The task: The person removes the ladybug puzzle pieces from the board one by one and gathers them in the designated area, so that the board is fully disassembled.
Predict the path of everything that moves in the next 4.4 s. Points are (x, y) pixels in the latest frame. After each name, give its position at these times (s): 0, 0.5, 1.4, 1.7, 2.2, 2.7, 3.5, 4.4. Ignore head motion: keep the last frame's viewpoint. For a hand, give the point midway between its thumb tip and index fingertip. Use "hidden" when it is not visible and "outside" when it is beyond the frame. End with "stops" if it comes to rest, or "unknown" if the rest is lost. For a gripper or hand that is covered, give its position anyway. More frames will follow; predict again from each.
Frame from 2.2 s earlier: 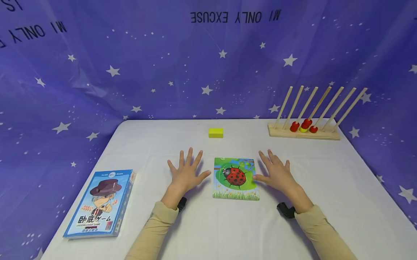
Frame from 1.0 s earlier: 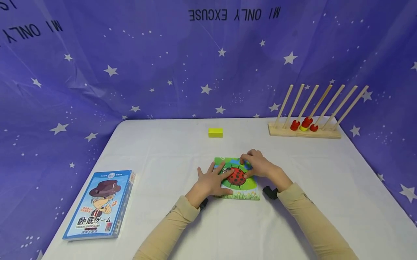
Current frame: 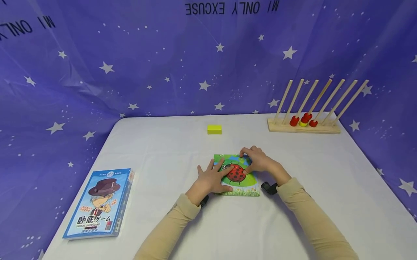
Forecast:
green and blue corner puzzle piece: (246, 162) (245, 161) (256, 165) (276, 162) (298, 161) stops
right hand: (241, 167) (241, 166) (256, 166) (275, 162) (298, 161) (298, 157) (242, 167) (236, 161)

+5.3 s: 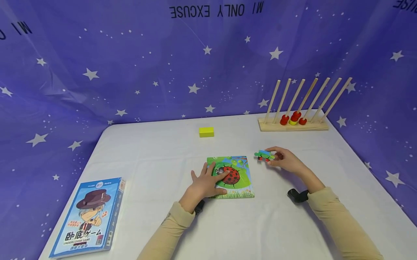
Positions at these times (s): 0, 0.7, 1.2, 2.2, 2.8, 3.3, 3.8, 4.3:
green corner puzzle piece with ladybug eye: (216, 163) (216, 163) (216, 163) (216, 165) (216, 164) (234, 158) (252, 160) (249, 160)
right hand: (265, 157) (266, 158) (225, 166) (219, 166) (217, 165) (234, 157) (254, 159) (249, 161)

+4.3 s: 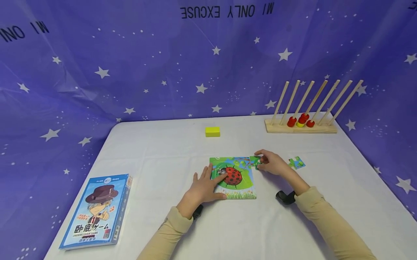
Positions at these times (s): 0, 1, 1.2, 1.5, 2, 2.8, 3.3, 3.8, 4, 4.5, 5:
red and light green edge puzzle piece: (243, 176) (244, 176) (244, 175) (244, 176) (244, 175) (243, 174) (244, 175) (243, 174) (244, 174) (269, 171) (299, 176)
right hand: (255, 162) (247, 179) (247, 178) (247, 177) (247, 177) (241, 179) (241, 178) (242, 177) (243, 176) (271, 173) (301, 178)

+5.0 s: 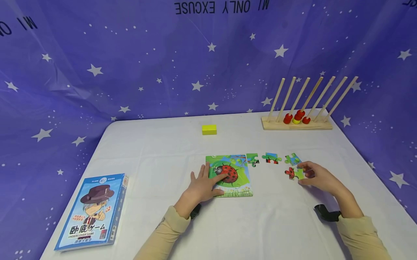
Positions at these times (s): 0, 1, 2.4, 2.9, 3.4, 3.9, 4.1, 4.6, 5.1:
red black-spotted puzzle piece: (228, 174) (228, 174) (227, 173) (249, 170) (272, 176) stops
right hand: (297, 175) (231, 171) (229, 173) (248, 168) (272, 175) (274, 173) (263, 170) (219, 176) (217, 178)

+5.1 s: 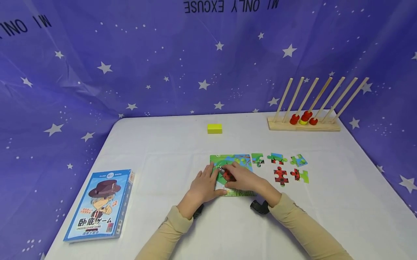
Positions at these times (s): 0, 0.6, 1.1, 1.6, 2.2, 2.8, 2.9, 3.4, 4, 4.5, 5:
green edge puzzle piece with ladybug face: (222, 174) (221, 174) (222, 172) (221, 172) (220, 173) (220, 173) (220, 173) (221, 172) (222, 171) (235, 165) (264, 169)
left hand: (221, 181) (220, 179) (219, 177) (215, 173) stops
right hand: (222, 177) (223, 176) (222, 172) (223, 172) (224, 175) (225, 178) (224, 179) (221, 179) (225, 177) (233, 170) (263, 170)

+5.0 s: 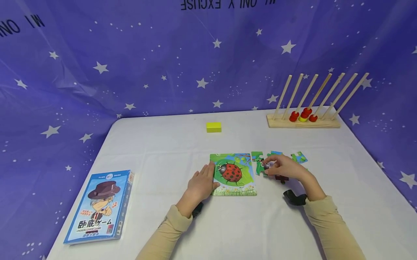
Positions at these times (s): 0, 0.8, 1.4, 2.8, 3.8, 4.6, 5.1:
light green and white corner puzzle piece: (246, 186) (246, 186) (246, 186) (247, 183) (304, 193) (308, 194) (311, 194)
right hand: (263, 169) (263, 178) (259, 174) (243, 184) (303, 188) (268, 181) (236, 188)

